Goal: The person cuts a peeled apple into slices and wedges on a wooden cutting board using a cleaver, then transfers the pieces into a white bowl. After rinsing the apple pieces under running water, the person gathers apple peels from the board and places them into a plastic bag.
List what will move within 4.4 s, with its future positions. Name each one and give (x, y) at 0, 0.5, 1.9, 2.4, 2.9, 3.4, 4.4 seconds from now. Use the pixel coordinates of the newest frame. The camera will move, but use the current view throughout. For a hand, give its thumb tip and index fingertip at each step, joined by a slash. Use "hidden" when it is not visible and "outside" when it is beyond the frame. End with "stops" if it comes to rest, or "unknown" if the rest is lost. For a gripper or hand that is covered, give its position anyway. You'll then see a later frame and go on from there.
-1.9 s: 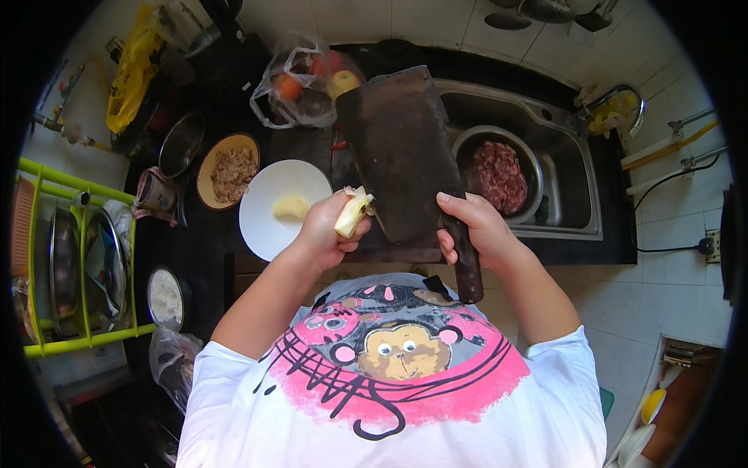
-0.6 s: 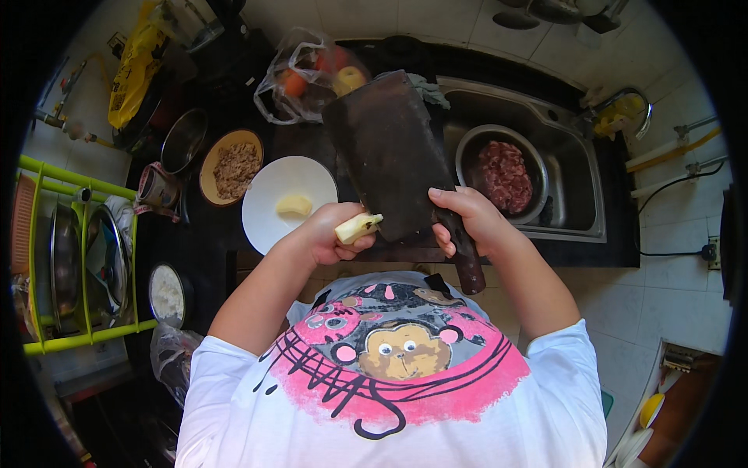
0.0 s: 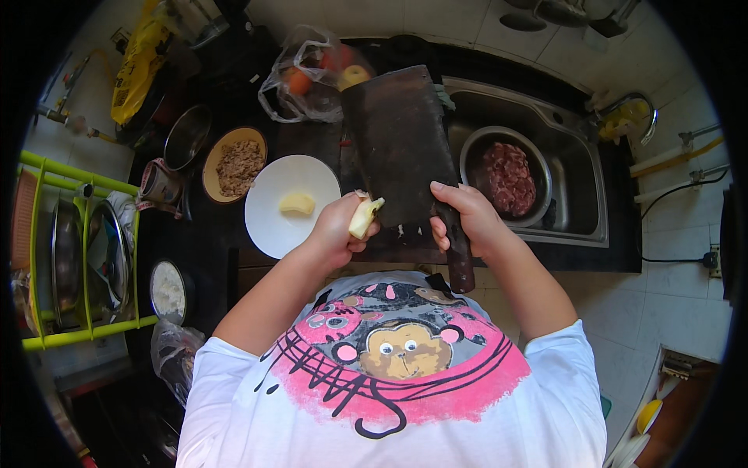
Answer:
dark cleaver with wooden handle: (403, 154) (397, 157) (443, 162) (443, 165) (443, 166) (446, 170) (477, 180)
peeled apple wedge: (363, 218) (365, 219) (360, 182) (359, 180) (360, 188) (333, 193) (291, 218)
left hand: (363, 194)/(373, 208) (356, 187)/(367, 199) (376, 179)/(365, 169) (385, 183)/(369, 163) (368, 168)/(370, 180) (343, 171)/(344, 180) (375, 208)/(374, 196)
right hand: (435, 184)/(439, 213) (431, 183)/(434, 205) (458, 188)/(456, 202) (459, 191)/(458, 204) (458, 195)/(459, 209) (462, 197)/(457, 210) (488, 206)/(486, 219)

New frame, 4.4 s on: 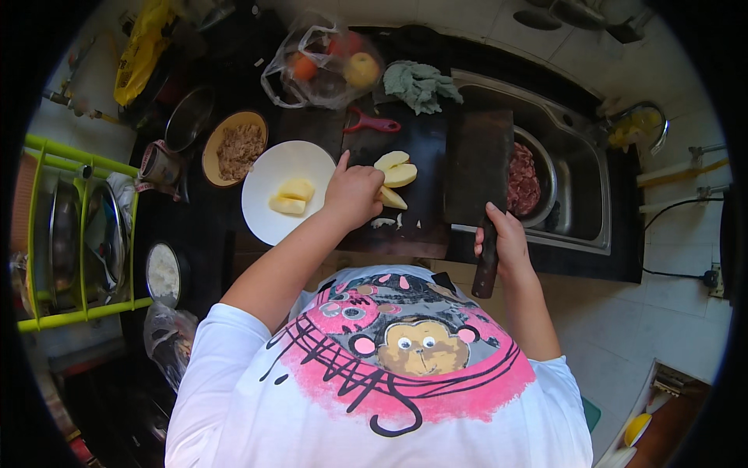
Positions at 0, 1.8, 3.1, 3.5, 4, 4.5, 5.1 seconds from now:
dark cleaver with wooden handle: (480, 175) (377, 240) (403, 209) (385, 222) (363, 250) (365, 236) (425, 163)
peeled apple wedge: (392, 198) (377, 184) (358, 216) (359, 174) (358, 186) (346, 181) (352, 192)
left hand: (375, 199)/(374, 186) (356, 188)/(384, 191) (349, 190)/(372, 195) (346, 174)/(369, 169) (358, 195)/(361, 194) (365, 211)/(375, 206) (343, 173)/(359, 185)
right hand: (491, 203)/(487, 216) (445, 266)/(440, 234) (456, 252)/(450, 227) (446, 260)/(441, 230) (437, 268)/(427, 234) (432, 259)/(427, 228) (454, 238)/(453, 241)

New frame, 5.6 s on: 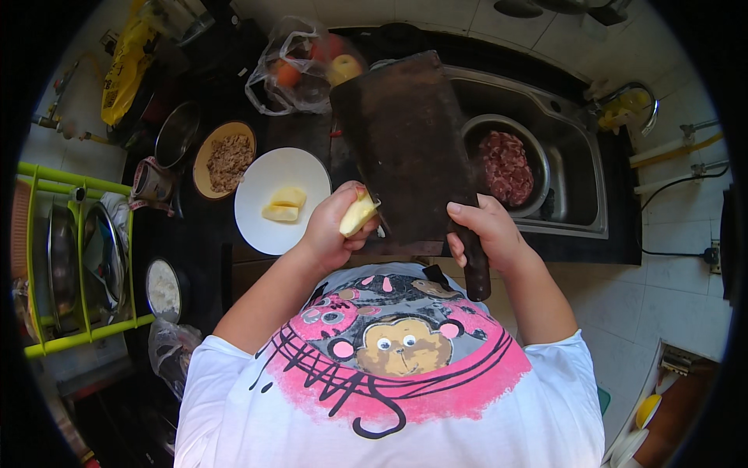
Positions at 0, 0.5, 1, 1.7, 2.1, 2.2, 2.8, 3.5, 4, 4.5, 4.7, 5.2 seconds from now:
dark cleaver with wooden handle: (409, 158) (405, 152) (420, 148) (431, 158) (437, 162) (439, 164) (458, 170) (439, 178) (422, 176) (413, 177) (399, 180) (387, 150)
peeled apple wedge: (358, 214) (365, 215) (363, 192) (354, 191) (340, 187) (333, 180) (302, 190) stops
large peeled apple piece: (382, 174) (382, 174) (382, 174) (382, 174) (382, 174) (382, 174) (387, 174) (397, 178) (392, 180) (381, 183) (381, 184) (370, 165)
left hand: (354, 187)/(366, 192) (359, 188)/(371, 194) (358, 174)/(362, 182) (367, 202)/(357, 183) (361, 196)/(352, 178) (352, 189)/(342, 172) (381, 182)/(368, 152) (388, 176)/(373, 170) (393, 177)/(376, 173) (383, 186)/(370, 180) (382, 189)/(370, 181) (386, 186)/(377, 185)
right hand: (452, 205)/(451, 224) (443, 197)/(439, 213) (440, 183)/(438, 194) (447, 193)/(445, 202) (451, 196)/(448, 206) (454, 196)/(451, 207) (469, 211)/(470, 224) (460, 225)/(461, 233) (449, 221)/(456, 229) (440, 215)/(446, 224) (428, 220)/(439, 227) (409, 187)/(419, 198)

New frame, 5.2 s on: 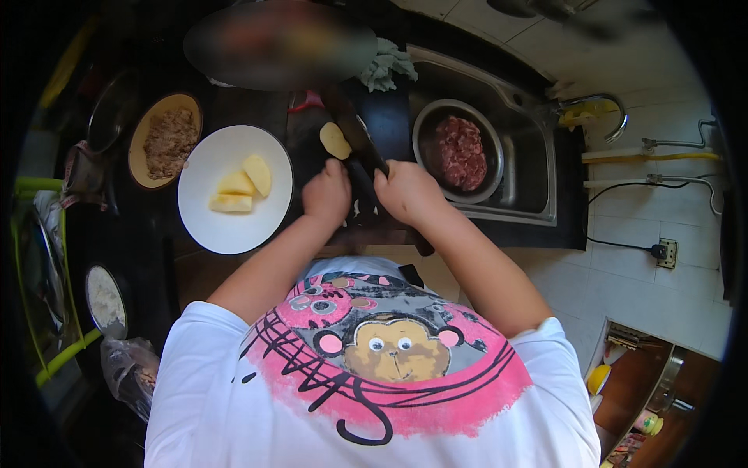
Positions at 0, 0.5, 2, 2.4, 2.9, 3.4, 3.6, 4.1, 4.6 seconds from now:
dark cleaver with wooden handle: (355, 135) (345, 130) (387, 139) (418, 148) (429, 158) (372, 223) (356, 232) (365, 204) (350, 220)
large peeled apple piece: (335, 140) (335, 140) (335, 140) (335, 140) (351, 166) (381, 190) (373, 202) (343, 228) (335, 194)
left hand: (344, 170)/(333, 169) (346, 218)/(321, 179) (331, 204)/(295, 169) (337, 203)/(312, 170) (339, 177)/(332, 151) (337, 189)/(354, 187) (332, 201)/(355, 196) (339, 214)/(335, 203) (305, 180)/(335, 181)
right hand: (379, 176)/(386, 187) (376, 168)/(384, 178) (417, 187)/(423, 203) (443, 194)/(448, 210) (451, 204)/(454, 214) (433, 243)/(429, 217) (421, 252)/(413, 226) (416, 236)/(415, 219) (415, 260)/(412, 237)

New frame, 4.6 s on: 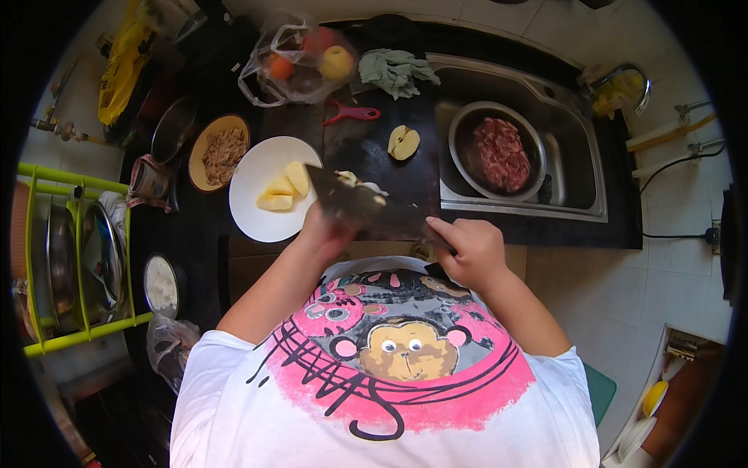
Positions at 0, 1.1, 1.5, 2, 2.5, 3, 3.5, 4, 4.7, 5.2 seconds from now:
dark cleaver with wooden handle: (372, 208) (369, 251) (374, 252) (374, 235) (399, 186) (400, 217) (405, 242) (402, 185) (386, 194) (417, 166)
large peeled apple piece: (348, 180) (355, 199) (363, 200) (356, 189) (353, 199) (374, 187) (335, 156) (290, 190) (315, 251) (380, 211)
left hand: (334, 177)/(362, 177) (370, 203)/(383, 205) (369, 201)/(380, 206) (359, 185)/(387, 196) (340, 183)/(360, 189) (372, 163)/(390, 181) (327, 137)/(346, 147) (273, 176)/(293, 172) (308, 232)/(318, 231) (372, 210)/(366, 199)
right hand: (440, 248)/(432, 223) (437, 253)/(426, 227) (448, 253)/(433, 223) (441, 250)/(430, 220) (442, 228)/(440, 212) (453, 237)/(445, 210) (461, 255)/(459, 231) (447, 201)/(459, 205) (431, 207)/(443, 217) (452, 196)/(460, 206)

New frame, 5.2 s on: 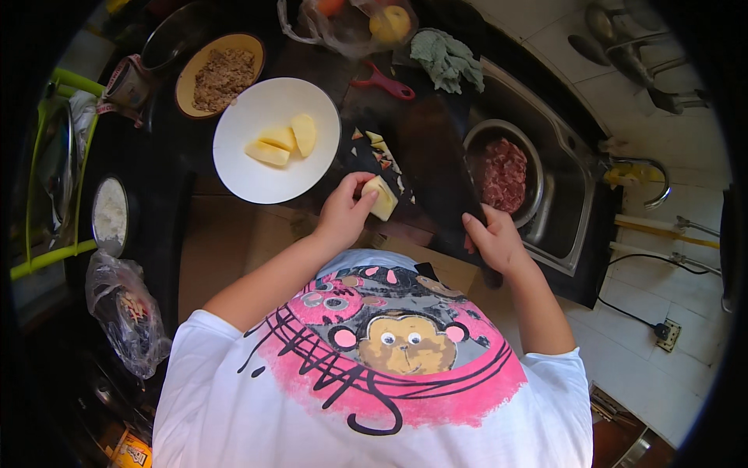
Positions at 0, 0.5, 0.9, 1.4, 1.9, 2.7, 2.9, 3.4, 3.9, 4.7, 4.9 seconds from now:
dark cleaver with wooden handle: (439, 170) (412, 185) (408, 185) (402, 190) (394, 174) (465, 183) (414, 204) (359, 248) (365, 228) (478, 171) (469, 168)
large peeled apple piece: (380, 198) (379, 191) (377, 192) (379, 192) (377, 194) (381, 202) (387, 181) (371, 165) (373, 169) (372, 179) (378, 182)
left hand: (372, 194)/(369, 180) (370, 192)/(365, 187) (372, 195)/(367, 189) (372, 195)/(368, 188) (372, 197)/(368, 191) (374, 203)/(370, 186) (373, 175)/(380, 168) (363, 143)/(379, 163) (388, 188)/(385, 185) (385, 155)/(388, 178) (395, 157)/(396, 181)
right hand: (464, 215)/(465, 226) (448, 237)/(450, 233) (438, 240)/(441, 236) (436, 246)/(437, 238) (421, 227)/(432, 234) (456, 243)/(459, 251) (454, 259)/(455, 235) (440, 279)/(442, 245) (438, 270)/(438, 236) (505, 215)/(488, 225) (499, 213)/(486, 221)

